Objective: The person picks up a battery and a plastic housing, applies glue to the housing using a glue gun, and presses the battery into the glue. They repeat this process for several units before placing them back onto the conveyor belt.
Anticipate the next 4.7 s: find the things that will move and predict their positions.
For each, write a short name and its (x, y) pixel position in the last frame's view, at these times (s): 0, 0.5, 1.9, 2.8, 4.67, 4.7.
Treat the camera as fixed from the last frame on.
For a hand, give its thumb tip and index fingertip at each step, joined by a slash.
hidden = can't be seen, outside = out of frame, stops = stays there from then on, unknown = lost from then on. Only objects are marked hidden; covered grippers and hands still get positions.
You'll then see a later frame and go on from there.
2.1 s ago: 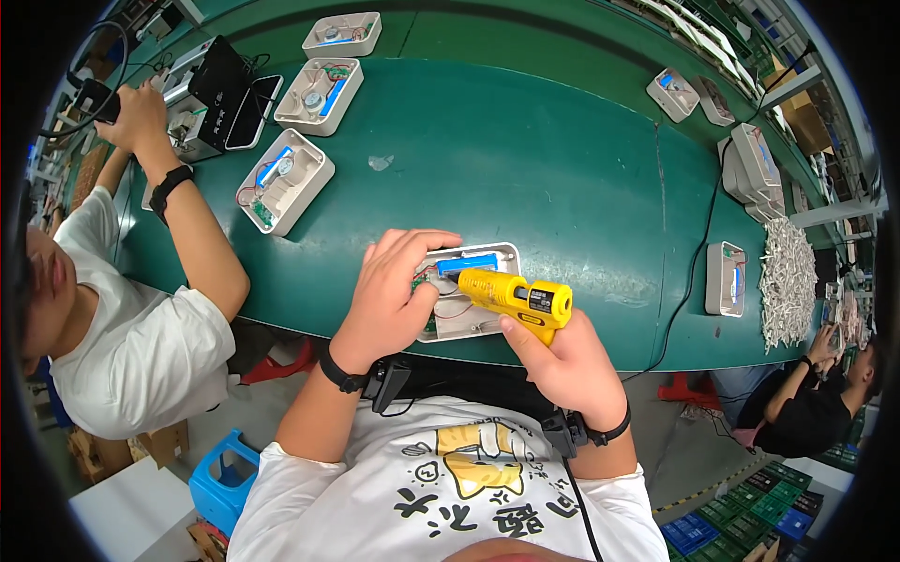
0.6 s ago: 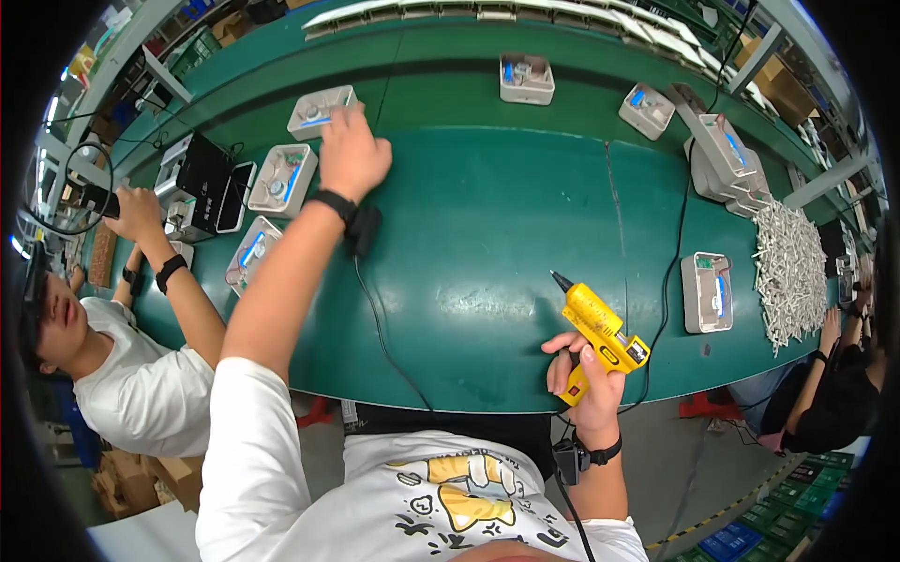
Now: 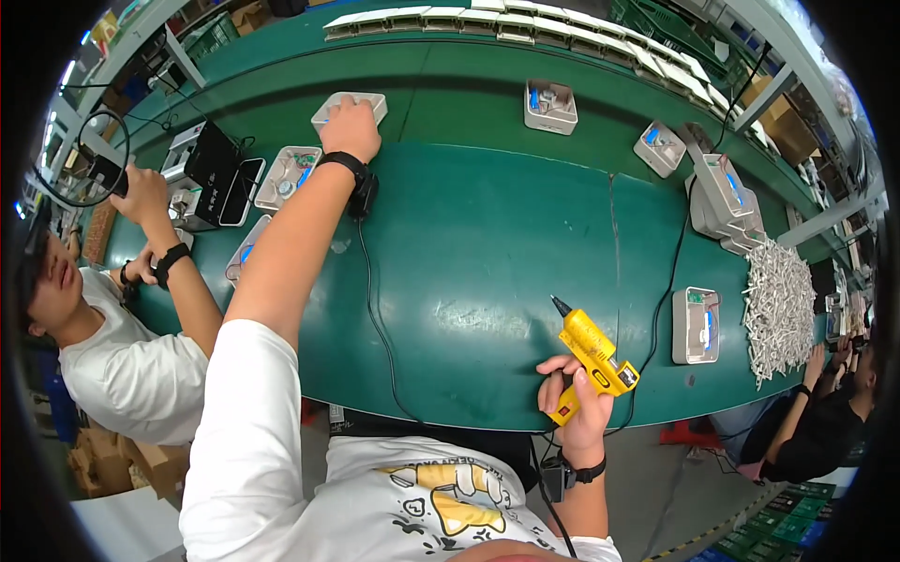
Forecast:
yellow glue gun: (595, 354) (601, 340) (552, 347) (479, 335) (553, 352) (553, 349)
white plastic housing: (349, 112) (431, 291) (426, 345) stops
blue cylindrical battery: (367, 178) (422, 269) (429, 321) (401, 294) (451, 317) (447, 318)
left hand: (368, 117)/(360, 104) (373, 293)/(377, 284) (413, 315)/(404, 309) (395, 304)/(400, 283) (440, 312)/(453, 301) (437, 312)/(450, 302)
right hand: (583, 369)/(569, 367) (591, 357)/(575, 354) (537, 372)/(526, 367) (466, 361)/(465, 358) (523, 366)/(522, 346) (529, 363)/(528, 344)

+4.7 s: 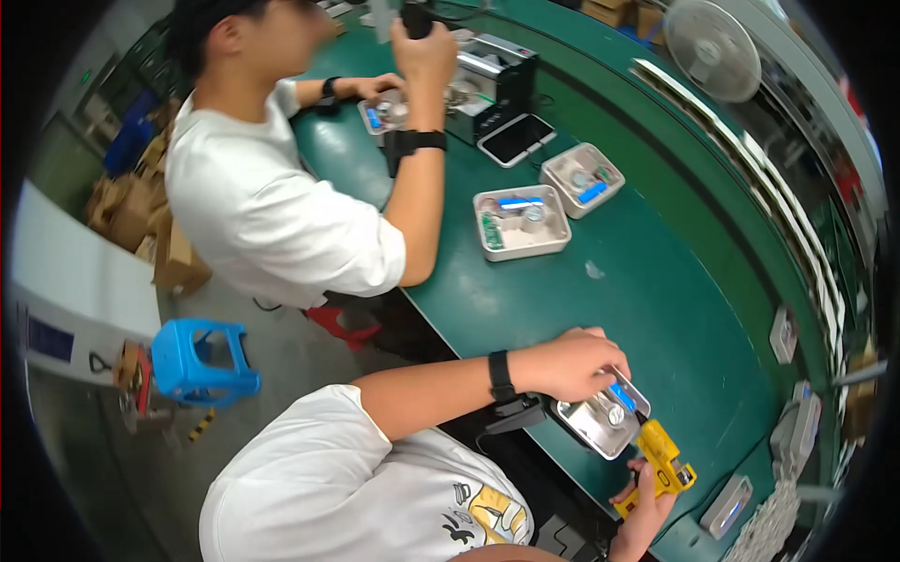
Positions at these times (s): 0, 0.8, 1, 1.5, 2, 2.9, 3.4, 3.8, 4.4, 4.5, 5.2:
yellow glue gun: (661, 459) (655, 454) (658, 459) (646, 449) (644, 448) (626, 425) (624, 422) (654, 452) (672, 462) stops
white plastic housing: (602, 413) (602, 413) (602, 413) (602, 413) (602, 413) (600, 401) (597, 401) (594, 400) (586, 376) (616, 336) (709, 259)
blue cylindrical battery: (619, 393) (611, 389) (616, 391) (607, 383) (607, 383) (607, 383) (607, 383) (607, 383) (604, 364) (629, 322) (711, 253)
left hand: (609, 382)/(620, 379) (599, 374)/(613, 372) (601, 379)/(616, 374) (585, 375)/(618, 362) (575, 372)/(613, 356) (581, 372)/(617, 359) (583, 369)/(615, 360) (599, 369)/(612, 367) (591, 337)/(596, 330) (610, 298)/(612, 293) (826, 231)/(829, 227)
right hand: (642, 460)/(643, 445) (639, 460)/(641, 448) (643, 462)/(647, 450) (631, 453)/(633, 442) (626, 455)/(632, 444) (611, 435)/(613, 424) (610, 434)/(617, 422) (642, 460)/(637, 451) (658, 472)/(649, 459) stops

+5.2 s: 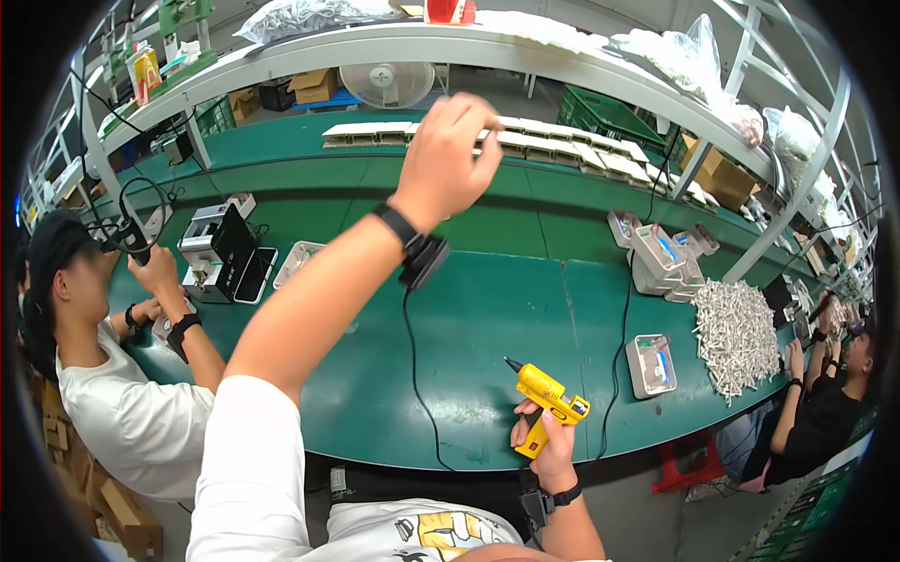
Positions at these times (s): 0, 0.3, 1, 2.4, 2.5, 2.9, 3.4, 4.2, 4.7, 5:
yellow glue gun: (548, 396) (552, 395) (561, 392) (505, 285) (509, 283) (498, 284) (534, 280) (544, 282) (560, 283) (554, 285)
white plastic housing: (448, 249) (464, 202) stops
translucent glue stick: hidden hidden (429, 388) (444, 367) (439, 361) (411, 387) (459, 381) (500, 384) (592, 374) (581, 392)
blue cylindrical battery: (424, 240) (430, 193) (430, 193) (430, 193) (430, 193) hidden hidden hidden hidden hidden
left hand: (488, 132)/(490, 126) (492, 32)/(494, 20) (434, 411)/(428, 410) (442, 359)/(443, 394) (439, 354)/(443, 389) (442, 340)/(439, 373) (471, 334)/(478, 359) (470, 332)/(478, 357) (401, 310)/(378, 268) (364, 300)/(334, 268)

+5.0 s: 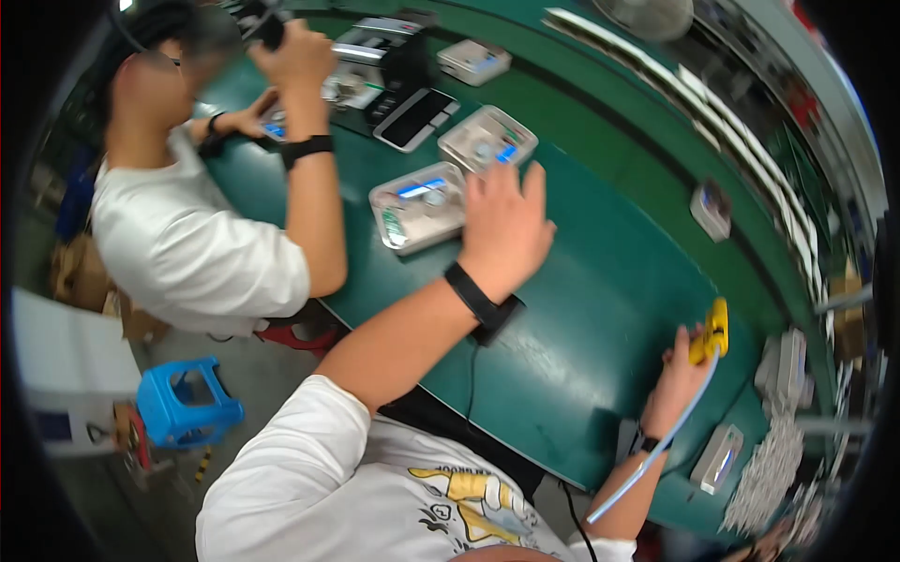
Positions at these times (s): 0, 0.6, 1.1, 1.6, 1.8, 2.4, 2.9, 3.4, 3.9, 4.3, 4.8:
yellow glue gun: (713, 333) (705, 329) (701, 318) (696, 315) (691, 316) (682, 318) (687, 314) (652, 333) (637, 330) (675, 343) (671, 338)
white plastic housing: (487, 143) (549, 200) (606, 297) (598, 317) (604, 324) stops
translucent glue stick: (661, 445) (650, 450) (693, 455) (735, 422) (732, 415) (726, 405) (732, 404) (740, 390) (745, 394) (761, 405) (754, 388)
blue cylindrical battery: (503, 156) (550, 183) (613, 278) (612, 302) (609, 302) (603, 303) (608, 299) (618, 262) (625, 264) (641, 273) (639, 280)
left hand: (544, 222)/(532, 168) (549, 231)/(560, 165) (570, 319)/(615, 260) (564, 334)/(599, 285) (584, 315)/(587, 286) (589, 305)/(565, 297) (587, 294)/(573, 284) (596, 263)/(586, 262) (603, 267)/(595, 265) (624, 272)/(617, 265) (624, 273)/(626, 264)
right hand: (685, 328)/(698, 324) (677, 327)/(689, 322) (682, 320)/(680, 313) (684, 321)/(671, 310) (677, 322)/(665, 314) (662, 326)/(655, 318) (665, 326)/(660, 323) (635, 351)/(631, 341) (620, 342)/(623, 326) (658, 355)/(659, 348) (662, 344)/(661, 348)

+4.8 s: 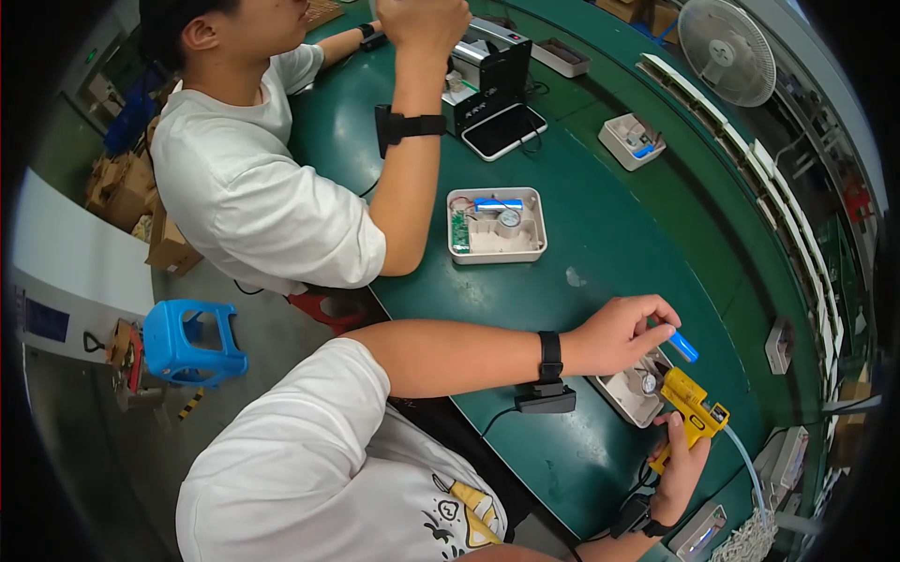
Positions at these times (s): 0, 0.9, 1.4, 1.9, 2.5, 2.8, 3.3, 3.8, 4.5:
yellow glue gun: (692, 406) (692, 412) (689, 412) (698, 416) (690, 413) (690, 415) (692, 420) (667, 401) (674, 397)
translucent glue stick: (752, 473) (757, 482) (759, 481) (766, 475) (756, 484) (764, 467) (763, 489) (740, 473) (745, 484)
blue cylindrical battery: (681, 344) (669, 353) (666, 362) (663, 368) (655, 369) (654, 365) (655, 362) (781, 309) (781, 309)
left hand: (667, 333)/(671, 325) (650, 335)/(656, 327) (653, 345)/(655, 336) (646, 347)/(651, 336) (636, 348)/(636, 340) (634, 346)/(633, 339) (627, 347)/(635, 340) (617, 348)/(641, 347) (613, 328)/(640, 335)
right hand: (682, 411)/(679, 414) (676, 420)/(675, 417) (673, 421)/(673, 413) (678, 428)/(680, 420) (670, 420)/(674, 411) (670, 427)/(671, 420) (666, 434)/(672, 419) (645, 410)/(653, 392) (652, 414)/(652, 406)

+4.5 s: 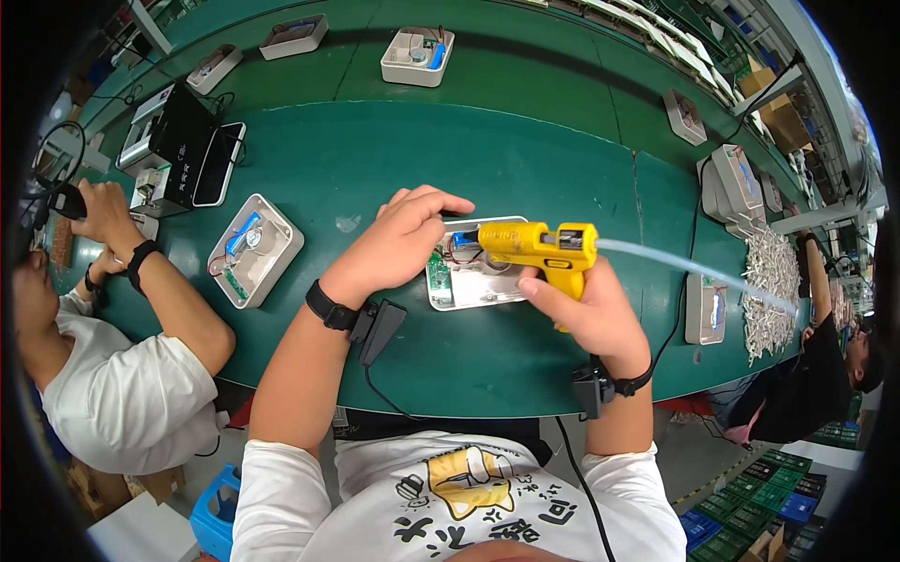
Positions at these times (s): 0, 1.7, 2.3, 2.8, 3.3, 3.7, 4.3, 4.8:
yellow glue gun: (539, 246) (614, 190) (581, 199) (560, 212) (530, 230) (477, 216) (540, 220) (536, 228)
white plastic housing: (480, 263) (611, 80) stops
white plastic housing: (418, 56) (449, 232) (440, 239) stops
translucent glue stick: (703, 271) (697, 262) (681, 258) (682, 273) (689, 247) (661, 219) (700, 245) (695, 253)
blue cylindrical battery: (437, 56) (477, 212) (435, 221) (433, 220) (434, 207) (425, 184) (417, 190) (422, 208)
left hand: (431, 230)/(465, 212) (454, 238)/(434, 234) (410, 211)/(397, 209) (413, 225)/(398, 221) (421, 200)/(410, 200) (412, 182)/(406, 183) (413, 183)/(407, 165) (420, 197)/(423, 187)
right hand: (525, 282)/(525, 270) (610, 206)/(590, 203) (577, 221)/(560, 218) (538, 248)/(536, 235) (514, 263)/(508, 243) (465, 246)/(465, 227) (516, 243)/(519, 234) (516, 247)/(520, 238)

